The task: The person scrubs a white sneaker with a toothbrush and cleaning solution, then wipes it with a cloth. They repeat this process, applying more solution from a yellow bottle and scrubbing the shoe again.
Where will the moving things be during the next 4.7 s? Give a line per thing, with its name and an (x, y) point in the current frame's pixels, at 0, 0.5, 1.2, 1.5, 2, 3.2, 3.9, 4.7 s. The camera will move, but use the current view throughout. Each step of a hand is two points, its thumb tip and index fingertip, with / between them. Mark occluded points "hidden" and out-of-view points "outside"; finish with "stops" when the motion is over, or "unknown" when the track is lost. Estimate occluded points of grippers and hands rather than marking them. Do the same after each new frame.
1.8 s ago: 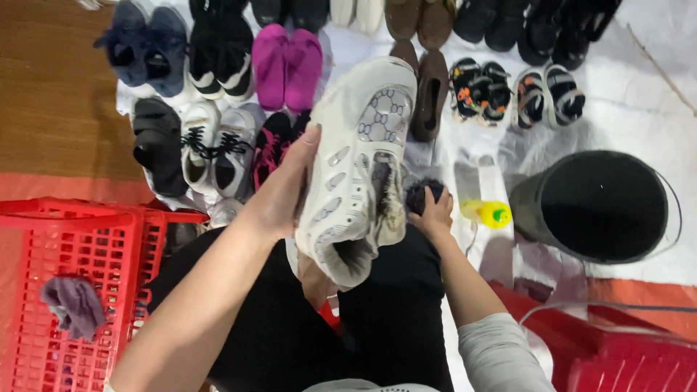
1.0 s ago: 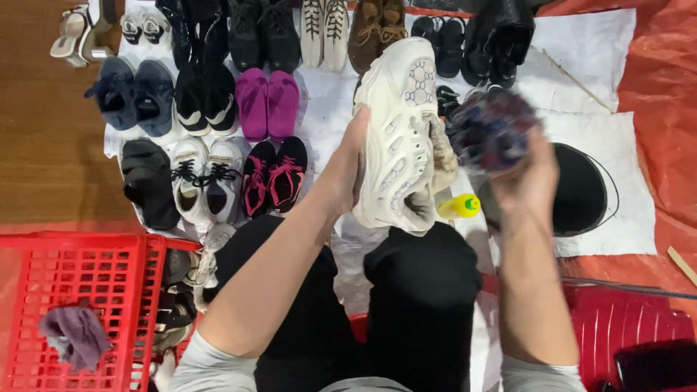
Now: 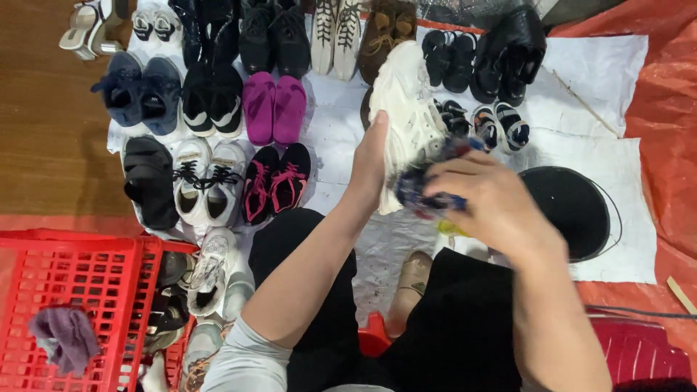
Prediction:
white patterned sneaker: (407, 125) (431, 186) (441, 154) (442, 155) (390, 127) (402, 128) (429, 110) (386, 71)
dark blue and red cloth: (436, 180) (450, 112) (488, 121) (524, 101) (491, 131) (466, 132) (485, 126) (398, 132)
left hand: (382, 113)/(388, 112) (430, 149)/(420, 122) (431, 150)/(413, 126) (425, 128)/(422, 132) (347, 84)/(371, 91) (389, 80)/(397, 88) (400, 131)/(406, 120) (363, 122)/(352, 107)
right hand: (443, 211)/(427, 196) (433, 128)/(441, 88) (494, 112)/(487, 100) (541, 89)/(541, 82) (464, 130)/(462, 130) (451, 145)/(458, 116) (462, 138)/(474, 112) (393, 169)/(393, 131)

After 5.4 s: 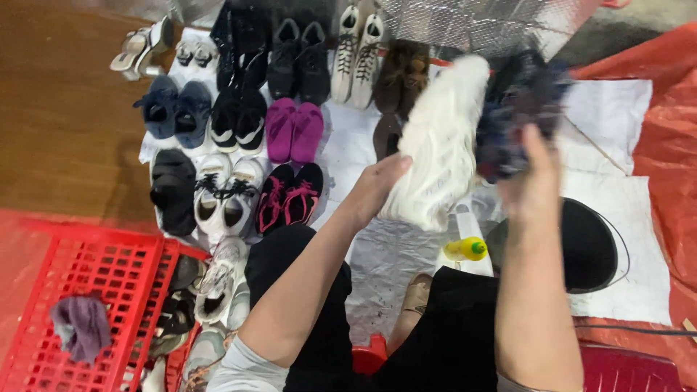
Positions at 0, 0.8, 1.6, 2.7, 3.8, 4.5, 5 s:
white patterned sneaker: (439, 147) (405, 120) (396, 113) (385, 115) (388, 133) (394, 132) (365, 141)
dark blue and red cloth: (521, 118) (472, 144) (424, 148) (398, 190) (408, 152) (387, 187) (474, 202)
left hand: (412, 160)/(412, 150) (381, 124)/(408, 127) (411, 153)/(366, 115) (348, 129)/(356, 124) (359, 127)/(377, 115) (380, 155)/(367, 128) (344, 138)/(335, 123)
right hand: (525, 123)/(524, 112) (450, 153)/(478, 131) (433, 159)/(437, 139) (413, 213)/(405, 191) (420, 172)/(418, 144) (403, 210)/(395, 185) (466, 187)/(484, 178)

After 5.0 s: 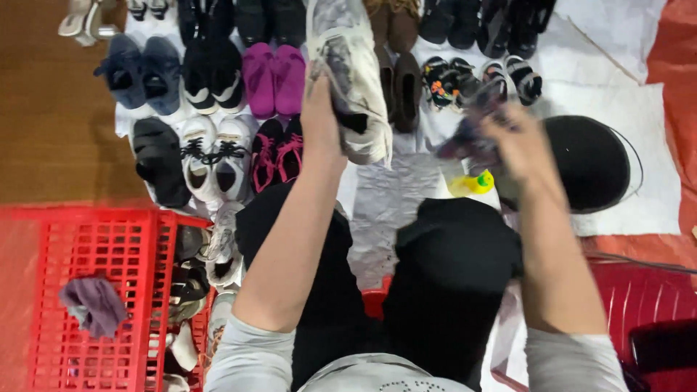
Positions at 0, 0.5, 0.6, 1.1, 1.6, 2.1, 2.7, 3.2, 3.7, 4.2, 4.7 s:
white patterned sneaker: (351, 76) (347, 85) (350, 88) (387, 92) (386, 93) (399, 90) (386, 91) (387, 103) (394, 105) stops
dark blue and red cloth: (477, 128) (420, 169) (413, 177) (413, 184) stops
yellow bottle with green cap: (472, 183) (472, 183) (472, 183) (472, 183) (490, 173) (490, 168) (513, 176) (505, 120) (507, 121) (508, 123) (503, 126)
left hand: (325, 74)/(314, 58) (325, 80)/(335, 75) (326, 84)/(337, 77) (371, 77)/(376, 85) (365, 91)/(371, 91) (375, 90)/(380, 96) (359, 85)/(377, 90) (370, 88)/(373, 89) (376, 95)/(362, 82) (377, 92)/(361, 83) (381, 88)/(369, 76)
right hand: (467, 115)/(486, 103) (422, 175)/(422, 170) (409, 188)/(415, 178) (447, 207)/(491, 212) (454, 187)/(496, 184) (455, 183)/(489, 173) (486, 186)/(524, 186) (482, 134)/(515, 122) (488, 128)/(524, 126) (496, 118)/(520, 128) (491, 127)/(498, 141)

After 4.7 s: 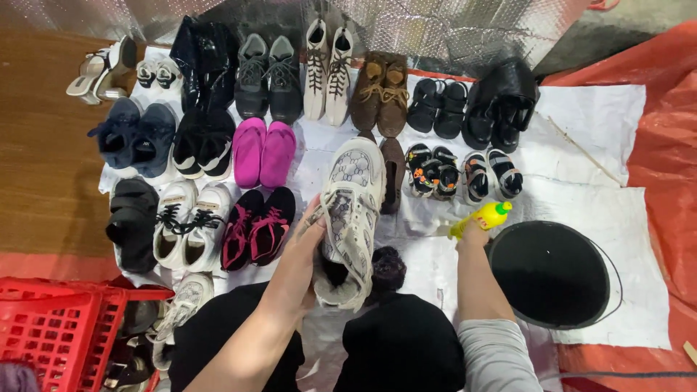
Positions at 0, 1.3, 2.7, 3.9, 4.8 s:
white patterned sneaker: (348, 223) (357, 237) (354, 203) (367, 168) (353, 182)
yellow bottle with green cap: (481, 219) (488, 234) (535, 160) (466, 231) (530, 193)
left hand: (327, 213)/(325, 190) (342, 241)/(341, 220) (337, 198)/(357, 183) (361, 190)/(341, 150) (344, 200)/(334, 167)
right hand: (471, 217)/(479, 229) (434, 239)/(428, 203) (532, 157)/(592, 154) (430, 202)/(453, 155) (523, 174)/(563, 159)

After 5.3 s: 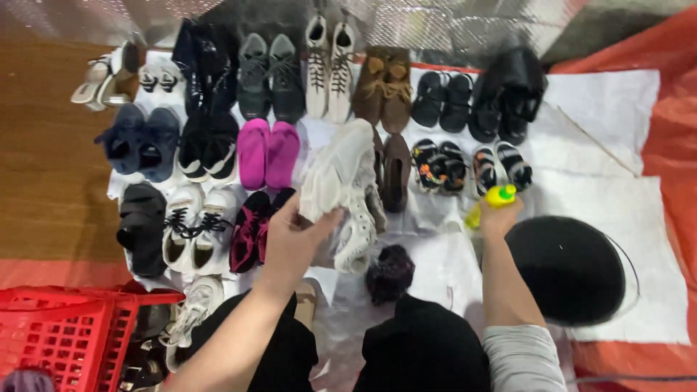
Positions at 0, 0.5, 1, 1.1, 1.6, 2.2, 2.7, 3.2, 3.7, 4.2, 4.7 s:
white patterned sneaker: (343, 194) (355, 193) (330, 191) (315, 186) (305, 273) (247, 276) (308, 253) (404, 160) (412, 175) (394, 202) (408, 209)
yellow bottle with green cap: (491, 204) (490, 210) (487, 214) (486, 215) (480, 220) stops
white and purple toothbrush: (449, 297) (449, 297) (449, 297) (449, 297) (449, 297) (446, 308) (447, 287) (499, 160) (471, 154) (602, 225) hidden
left hand: (347, 211)/(334, 192) (362, 209)/(343, 177) (336, 211)/(319, 181) (323, 210)/(307, 179) (275, 252)/(291, 232) (242, 320)/(225, 276) (271, 222)/(305, 226) (393, 151)/(399, 148) (415, 176)/(397, 155) (390, 206)/(382, 186) (408, 204)/(398, 185)
right hand: (482, 201)/(513, 198) (483, 204)/(513, 212) (491, 205)/(492, 212) (490, 210)/(486, 212) (438, 297)/(451, 298) (436, 327)/(438, 325) (444, 316)/(452, 312) (509, 203)/(500, 193) (492, 190)/(491, 170) (598, 255)/(594, 231) (539, 295)/(535, 298)

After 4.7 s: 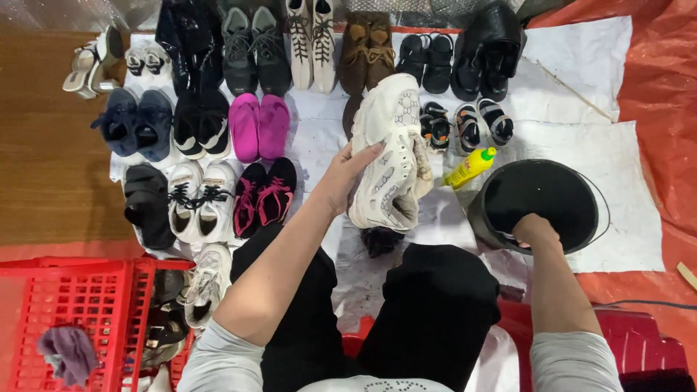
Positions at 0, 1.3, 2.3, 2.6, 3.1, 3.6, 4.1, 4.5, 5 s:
white patterned sneaker: (390, 152) (377, 135) (356, 150) (340, 141) (368, 150) (362, 135) (355, 137) (338, 139) (362, 148)
white and purple toothbrush: hidden (419, 107) (336, 128) (302, 193) (374, 97) (339, 115) (360, 98) (328, 151) (361, 111)
left hand: (388, 144)/(380, 134) (355, 123)/(382, 118) (326, 130)/(342, 120) (305, 125)/(311, 120) (332, 125)/(369, 131) (321, 111)/(364, 109) (317, 117)/(366, 112) (314, 115)/(350, 123) (326, 123)/(372, 127)
right hand: (520, 237)/(517, 239) (479, 146)/(472, 130) (423, 141)/(412, 124) (421, 179)/(397, 165) (445, 127)/(439, 109) (434, 151)/(422, 131) (434, 138)/(429, 116) (422, 168)/(411, 151) (423, 136)/(419, 116)

